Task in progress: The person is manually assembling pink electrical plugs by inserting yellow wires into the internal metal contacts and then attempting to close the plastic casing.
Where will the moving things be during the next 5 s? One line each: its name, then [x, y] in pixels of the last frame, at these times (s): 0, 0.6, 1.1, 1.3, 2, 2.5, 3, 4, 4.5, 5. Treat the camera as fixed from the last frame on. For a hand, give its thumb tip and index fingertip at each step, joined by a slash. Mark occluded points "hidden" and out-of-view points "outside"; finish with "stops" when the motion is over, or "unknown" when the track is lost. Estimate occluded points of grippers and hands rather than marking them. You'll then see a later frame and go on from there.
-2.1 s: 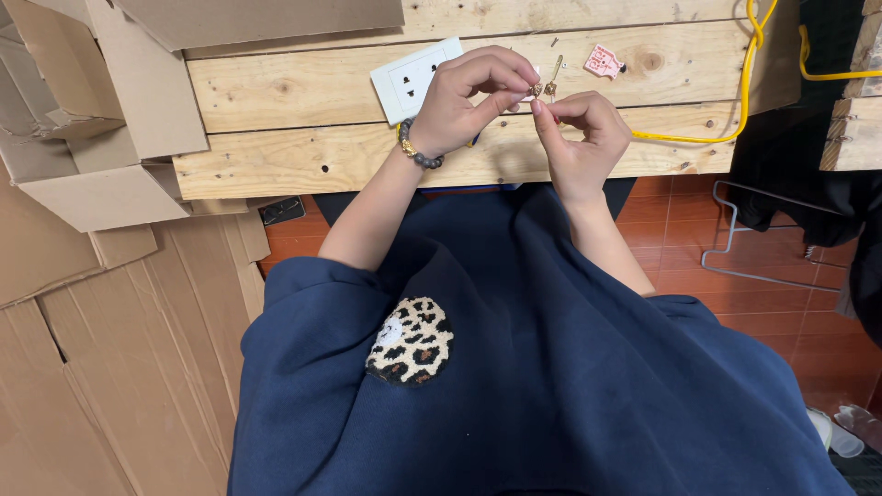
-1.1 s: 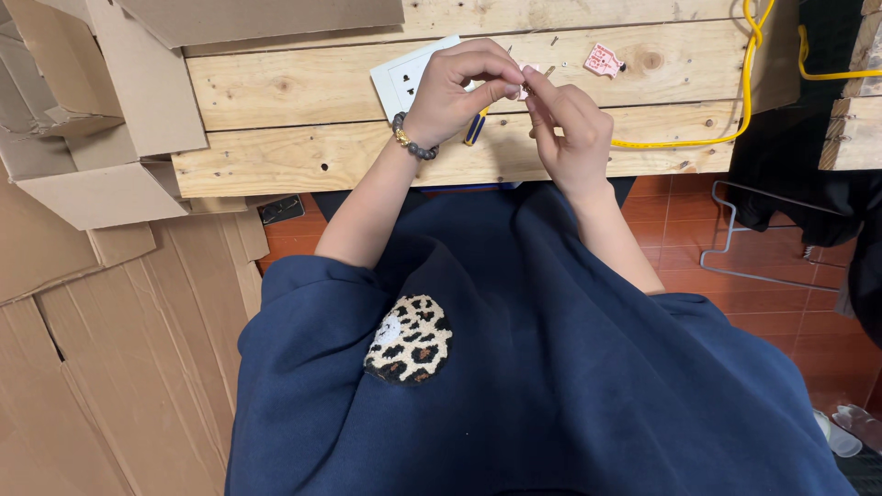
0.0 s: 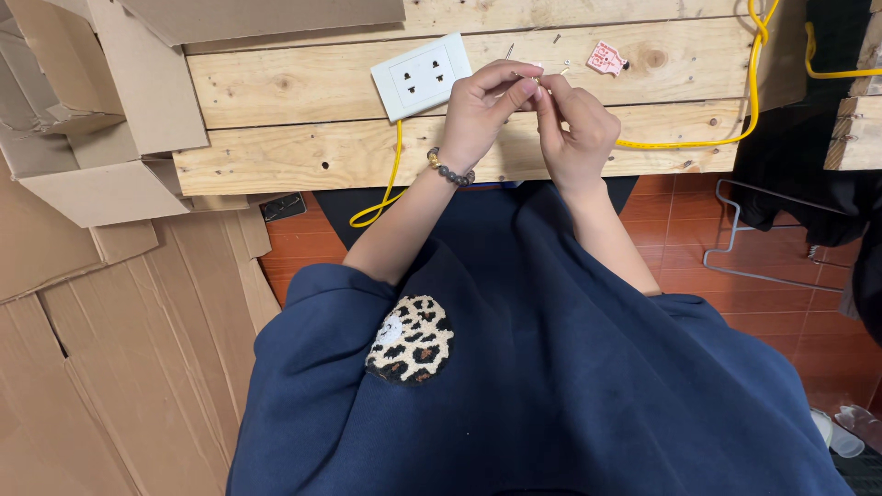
yellow cable with brass plug pins: [661, 145] [670, 129] [668, 128] [667, 126] [669, 128] [673, 119] [684, 120] [685, 126] [684, 130] [678, 130]
pink ribbed plug casing half: [605, 58] [605, 58] [605, 58] [605, 58] [605, 58] [605, 51] [606, 45] [584, 90] [574, 101] [563, 107]
left hand: [532, 83]/[540, 73] [523, 74]/[528, 62] [523, 76]/[527, 42] [521, 76]/[518, 39] [526, 75]/[523, 64] [517, 72]/[495, 55] [530, 76]/[521, 40] [562, 101]/[567, 90] [549, 98]/[555, 97] [539, 93]/[546, 99]
right hand: [543, 86]/[538, 85] [527, 89]/[549, 62] [539, 80]/[549, 63] [533, 82]/[551, 64] [541, 69]/[590, 25] [603, 37]/[608, 12] [593, 52]/[591, 55] [593, 93]/[559, 86] [596, 102]/[570, 123] [589, 107]/[557, 125]

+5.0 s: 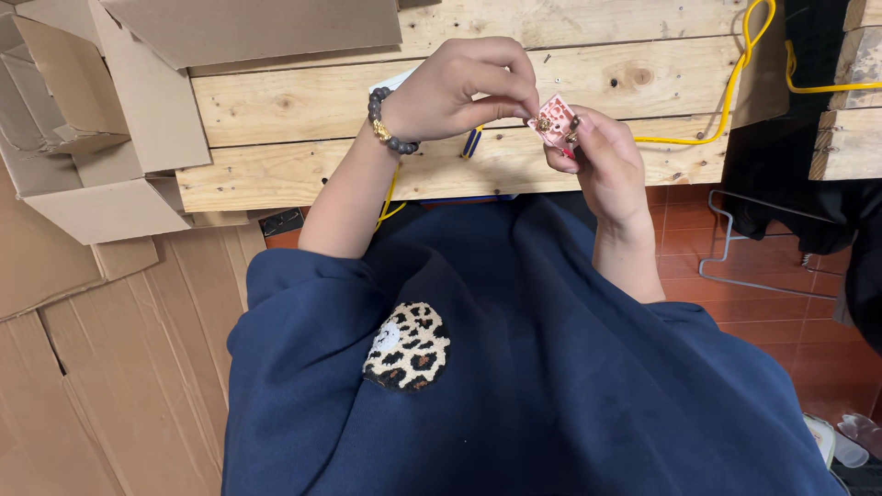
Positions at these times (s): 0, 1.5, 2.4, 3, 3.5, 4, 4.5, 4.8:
yellow cable with brass plug pins: [666, 141] [664, 147] [663, 148] [662, 157] [664, 159] [662, 157] stops
pink ribbed plug casing half: [555, 120] [571, 123] [563, 128] [562, 151] [563, 144] [556, 139] [549, 139] [547, 137]
left hand: [532, 107]/[539, 112] [556, 136]/[561, 113] [546, 137]/[571, 79] [572, 144]/[594, 137] [548, 106]/[552, 126] [529, 112]/[542, 122] [506, 116]/[526, 122] [520, 118]/[520, 120]
right hand: [581, 120]/[550, 137] [572, 130]/[548, 114] [548, 136]/[562, 158] [532, 138]/[561, 169] [533, 138]/[554, 164] [531, 139]/[536, 169] [525, 141]/[531, 166] [525, 137]/[538, 164]

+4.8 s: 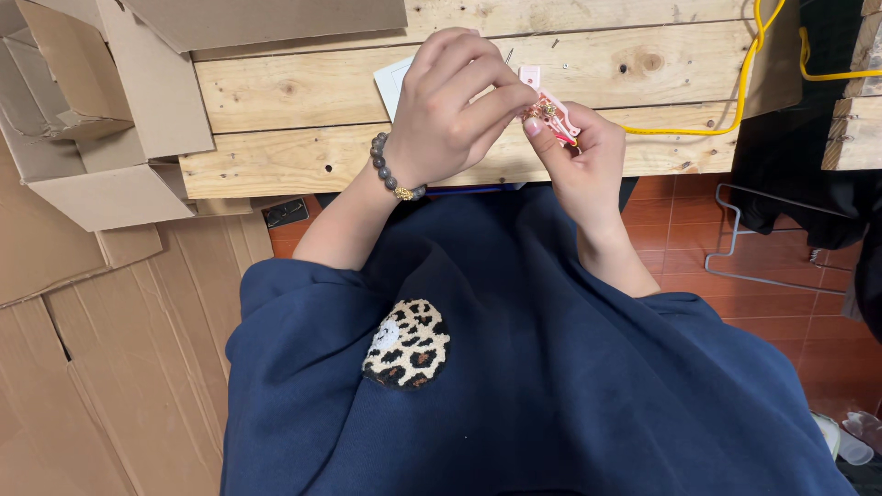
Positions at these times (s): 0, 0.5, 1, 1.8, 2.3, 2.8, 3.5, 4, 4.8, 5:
pink ribbed plug casing half: [554, 117] [564, 125] [567, 132] [564, 134] [562, 133] [562, 129] [561, 124] [567, 127] [569, 122] [571, 119]
left hand: [528, 93]/[527, 96] [543, 93]/[538, 110] [544, 101]/[532, 120] [545, 123]/[535, 125] [535, 120]/[541, 120] [536, 119]/[536, 131] [520, 115]/[525, 120] [525, 112]/[540, 126] [554, 103]/[546, 109] [548, 115]/[548, 115]
right hand: [531, 118]/[545, 146] [532, 115]/[560, 149] [545, 130]/[566, 153] [528, 131]/[535, 148] [526, 137]/[561, 163] [546, 151]/[563, 161] [534, 126]/[560, 151] [559, 141]/[559, 146] [535, 114]/[539, 133] [539, 119]/[579, 151]

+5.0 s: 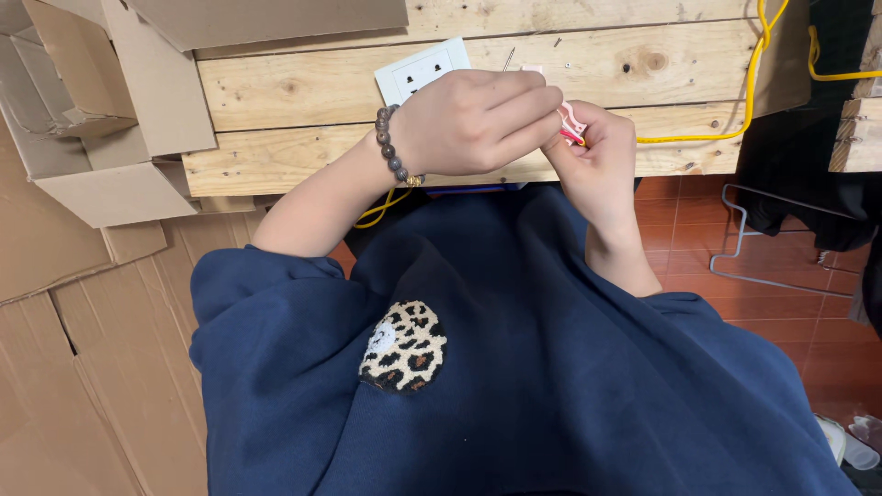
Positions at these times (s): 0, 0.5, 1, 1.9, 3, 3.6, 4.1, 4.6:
pink ribbed plug casing half: [569, 120] [562, 121] [556, 118] [557, 119] [558, 121] [557, 123] [551, 124] [564, 110]
left hand: [543, 117]/[544, 116] [524, 126]/[535, 116] [521, 94]/[521, 115] [525, 108]/[526, 111] [547, 95]/[512, 102] [548, 106]/[523, 110] [530, 114]/[503, 112] [536, 88]/[556, 87]
right hand: [537, 120]/[576, 152] [533, 129]/[563, 156] [527, 128]/[556, 153] [528, 125]/[552, 150] [527, 126]/[556, 154] [524, 129]/[565, 156] [519, 129]/[539, 151] [541, 114]/[543, 125]

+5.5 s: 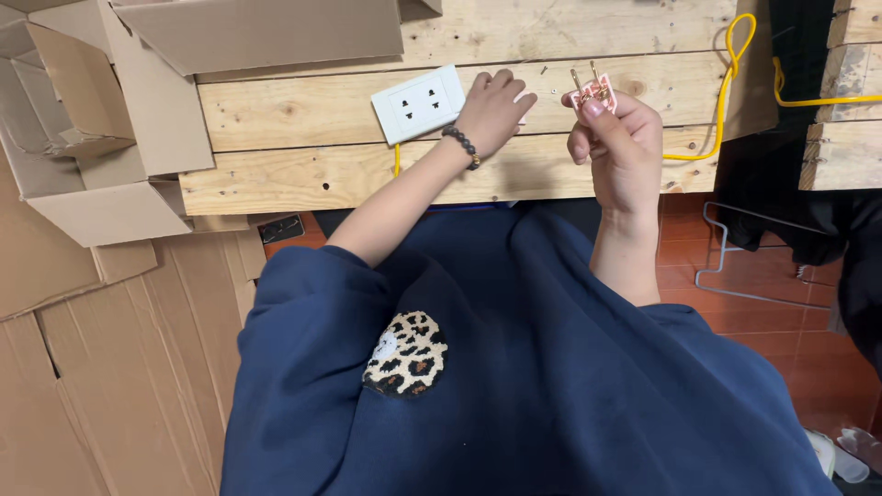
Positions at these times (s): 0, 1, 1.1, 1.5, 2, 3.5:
pink ribbed plug casing half: [593, 98] [600, 97] [603, 95] [589, 109] [577, 131] [573, 111]
pink plug cover half: [521, 113] [529, 136] [528, 136] hidden hidden [524, 135]
left hand: [517, 122]/[526, 101] [526, 152]/[532, 129] [533, 154]/[538, 122] [569, 112]/[576, 76] [586, 118]/[584, 113] [573, 136]/[580, 60]
right hand: [588, 101]/[575, 110] [594, 99]/[574, 100] [599, 100]/[576, 94] [579, 113]/[564, 129] [552, 135]/[546, 155] [583, 109]/[559, 130]

